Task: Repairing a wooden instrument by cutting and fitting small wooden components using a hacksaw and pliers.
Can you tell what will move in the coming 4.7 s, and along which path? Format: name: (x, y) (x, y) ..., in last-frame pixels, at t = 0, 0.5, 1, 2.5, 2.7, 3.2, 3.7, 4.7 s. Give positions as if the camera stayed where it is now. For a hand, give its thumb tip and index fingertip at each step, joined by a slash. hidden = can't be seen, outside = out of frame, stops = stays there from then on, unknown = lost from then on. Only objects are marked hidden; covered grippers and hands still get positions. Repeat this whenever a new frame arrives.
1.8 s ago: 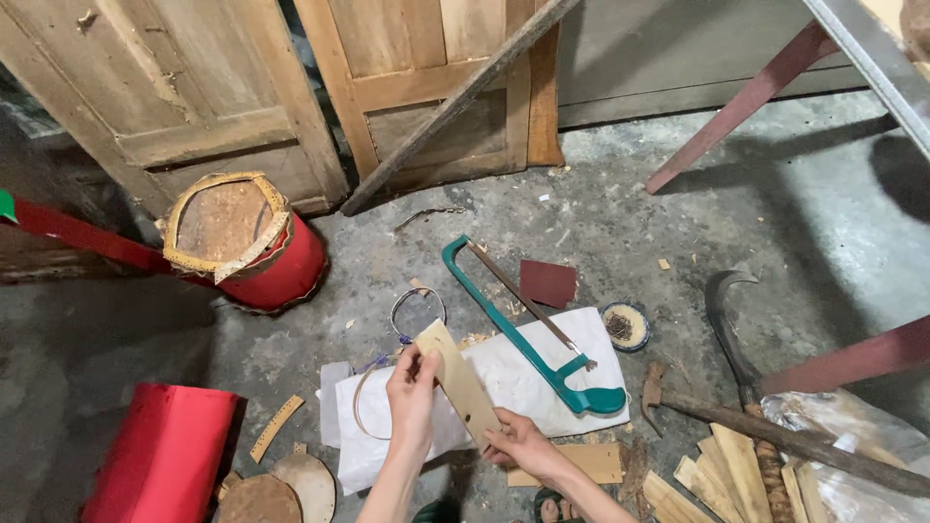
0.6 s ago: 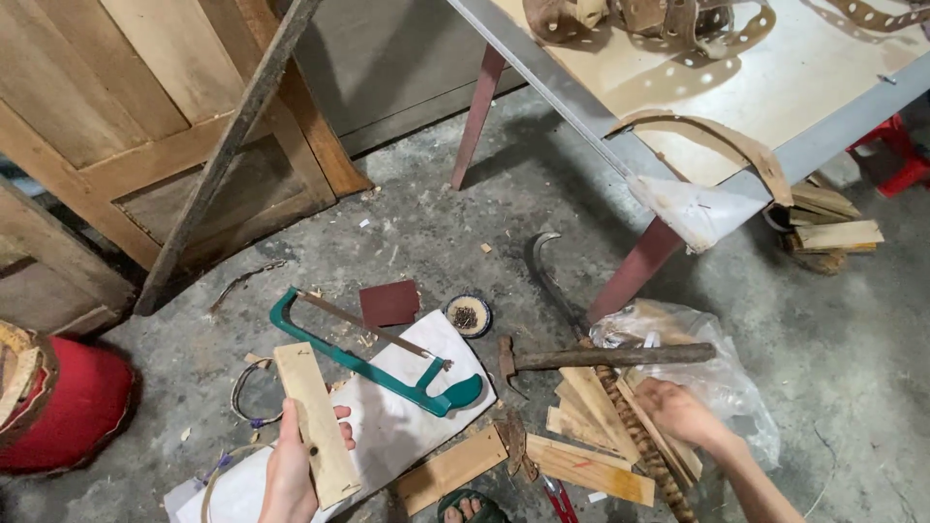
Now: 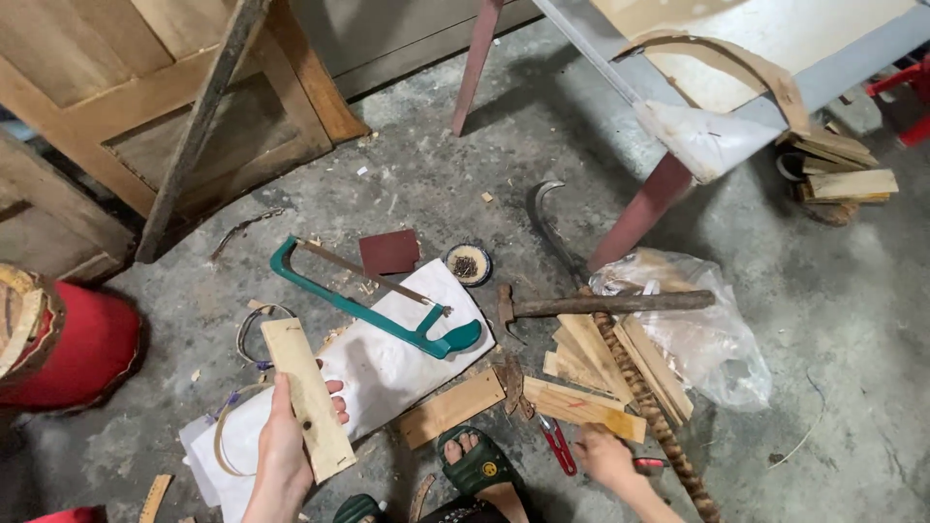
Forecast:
pale wooden slat with a dark knot: (308, 398) (315, 397) (290, 367) (276, 339) (280, 341) (277, 339) (280, 327) (91, 358)
red and black pliers: (644, 463) hidden hidden (347, 431) (342, 435) (352, 407) (342, 434) (479, 355)
left hand: (279, 377)/(322, 375) (284, 377)/(326, 368) (261, 350)/(306, 349) (268, 331)/(302, 320) (271, 332)/(303, 321) (281, 324)/(294, 314) (269, 324)/(310, 284) (99, 348)/(139, 337)

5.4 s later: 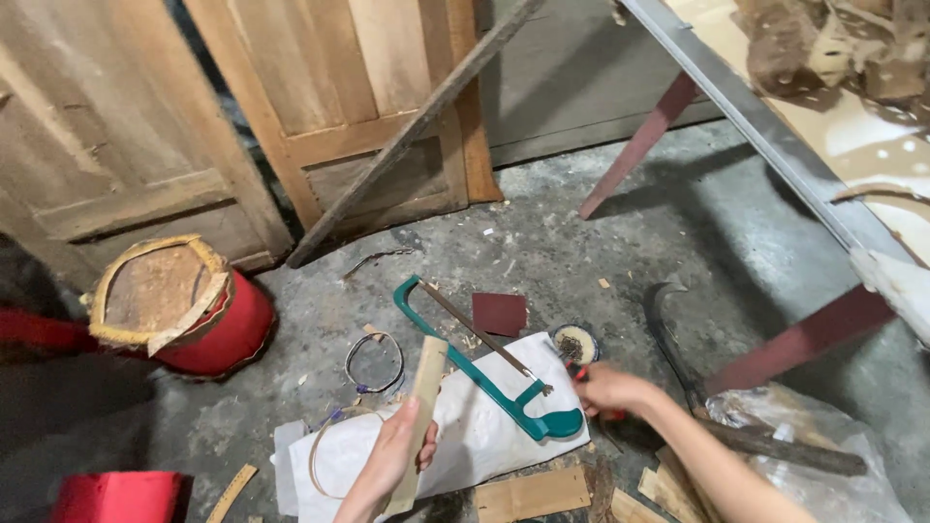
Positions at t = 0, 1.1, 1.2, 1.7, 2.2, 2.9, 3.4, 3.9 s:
pale wooden slat with a dark knot: (417, 421) (435, 424) (436, 423) (433, 421) (433, 420) (442, 416) (441, 405) (439, 403)
red and black pliers: (584, 379) (513, 409) (512, 410) (508, 413) (507, 416) (514, 412) (514, 387) (514, 367)
left hand: (413, 395)/(434, 427) (437, 435)/(444, 407) (437, 434)/(444, 406) (436, 429)/(447, 400) (433, 431)/(445, 402) (439, 431)/(445, 400) (440, 422)/(443, 389) (436, 417)/(443, 384)
right hand: (580, 386)/(581, 391) (497, 432)/(507, 447) (496, 429)/(504, 447) (496, 433)/(493, 452) (496, 436)/(498, 458) (504, 430)/(531, 448) (532, 404)/(542, 390) (542, 385)/(539, 360)

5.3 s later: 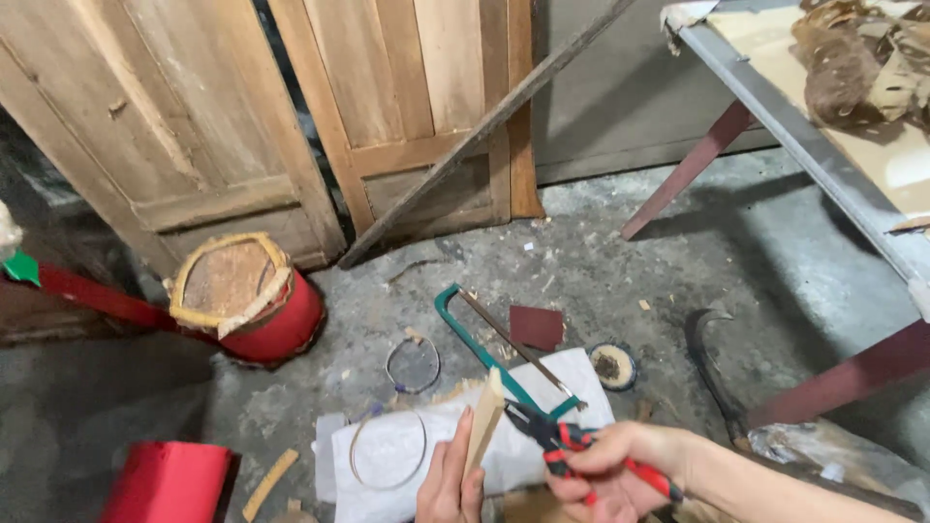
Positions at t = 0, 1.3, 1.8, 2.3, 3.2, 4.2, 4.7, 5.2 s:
pale wooden slat with a dark knot: (480, 433) (511, 443) (419, 439) (455, 434) (463, 465) stops
red and black pliers: (564, 442) (610, 448) (681, 387) (664, 377) outside outside outside (580, 520)
left hand: (471, 457)/(463, 406) (502, 480)/(496, 420) (411, 444)/(454, 468) (444, 428)/(476, 459) (456, 473)/(437, 451) outside outside outside
right hand: (558, 462)/(580, 477) (620, 474)/(630, 494) (699, 405)/(702, 386) (660, 390)/(675, 389) outside outside outside outside

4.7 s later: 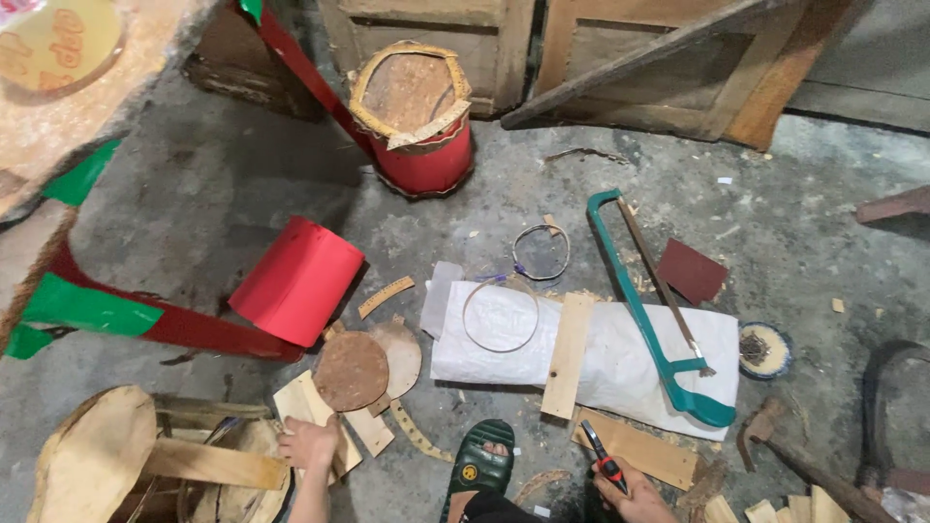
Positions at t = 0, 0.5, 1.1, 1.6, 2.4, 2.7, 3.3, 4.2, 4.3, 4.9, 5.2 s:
red and black pliers: (609, 468) (647, 460) (653, 457) (635, 461) (674, 402) (634, 448) (618, 435) (627, 439) (618, 424) (641, 446) (688, 459)
yellowish wooden slat: (314, 421) (313, 431) (449, 379) (429, 386) (608, 330) (619, 292) (677, 298) (750, 300) (732, 306) (765, 313) (685, 237)
left hand: (335, 411)/(287, 417) (332, 422)/(288, 442) (458, 365)/(448, 354) (437, 367)/(418, 343) (588, 281)/(638, 310) (593, 249)/(648, 279) (672, 288)/(695, 298) (737, 319)/(767, 267) (728, 319)/(743, 272) (763, 335)/(771, 283) (695, 284)/(726, 224)
right hand: (594, 476)/(592, 471) (627, 465)/(622, 458) (665, 476)/(661, 448) (653, 489)/(654, 451) (650, 406)/(639, 395) (632, 479)/(599, 457) (609, 462)/(584, 458) (628, 444)/(610, 445) (616, 452)/(606, 433) (624, 463)/(618, 466) (681, 470)/(659, 458)

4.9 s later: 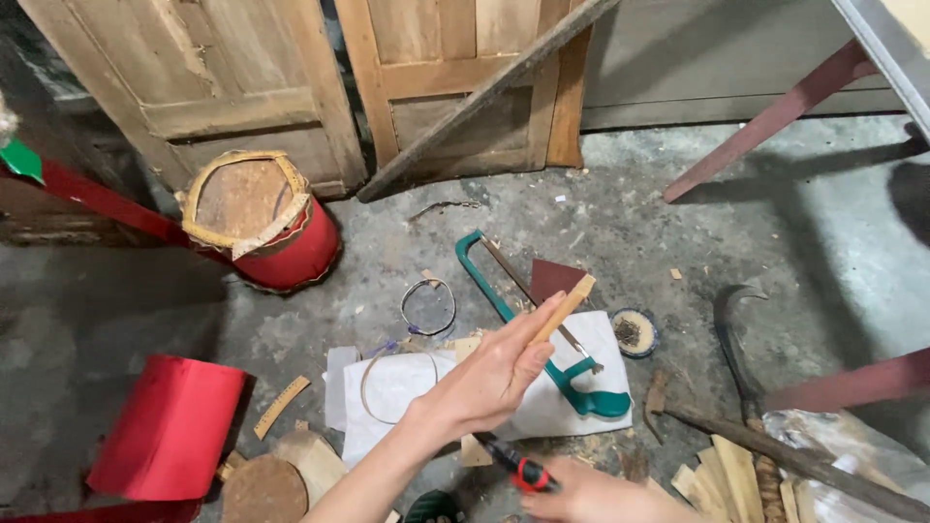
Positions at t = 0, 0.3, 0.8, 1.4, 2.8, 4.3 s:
red and black pliers: (527, 474) (572, 467) (663, 357) (596, 417) (559, 383) (492, 397)
yellowish wooden slat: (545, 328) (467, 285) (428, 344) (471, 337) (373, 238) (502, 283)
left hand: (548, 348)/(560, 296) (496, 318)/(502, 262) (411, 305)/(457, 328) (460, 305)/(494, 319) (389, 224)/(394, 221) (500, 293)/(520, 252)
right hand: (516, 497)/(513, 502) (569, 481)/(550, 477) (673, 376)/(668, 382) (603, 433)/(592, 430) (556, 394)/(555, 387) (476, 410)/(468, 432)

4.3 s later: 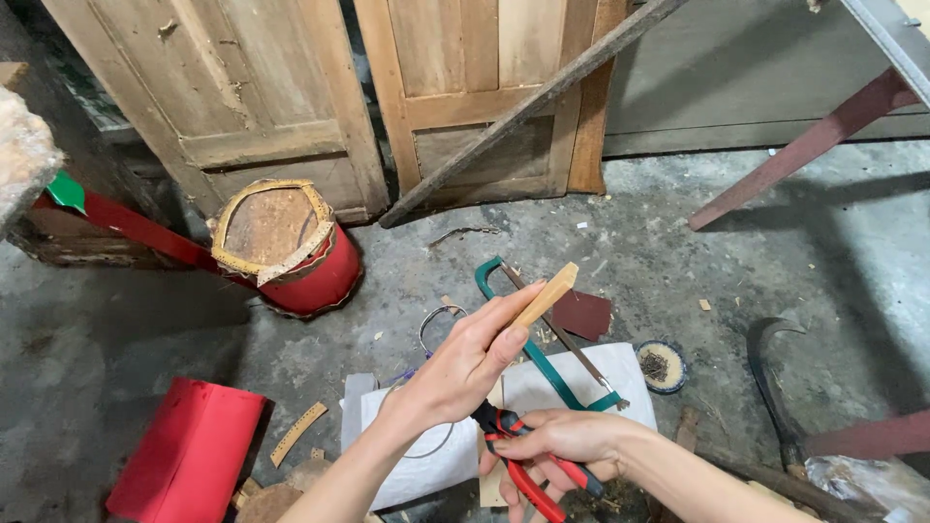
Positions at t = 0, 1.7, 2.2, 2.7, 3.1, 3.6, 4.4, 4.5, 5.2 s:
red and black pliers: (511, 434) (522, 431) (520, 429) (533, 434) (540, 452) outside (695, 392) (667, 401) (561, 416)
yellowish wooden slat: (523, 320) (523, 319) (507, 314) (537, 325) (553, 324) (480, 319) (479, 412) (478, 415) (494, 408)
left hand: (521, 331)/(542, 286) (523, 326)/(534, 289) (525, 305)/(520, 331) (554, 327)/(545, 344) (565, 330)/(570, 327) (506, 332)/(492, 284) (483, 370)/(502, 410) (483, 372)/(503, 414) (493, 403)/(506, 430)
right hand: (494, 448)/(486, 471) (512, 454)/(529, 461) (550, 429)/(547, 414) (528, 470)/(542, 460) (552, 447)/(548, 474) (619, 485)/(580, 496) (699, 401)/(689, 403) (660, 409)/(649, 410) (551, 443)/(536, 448)

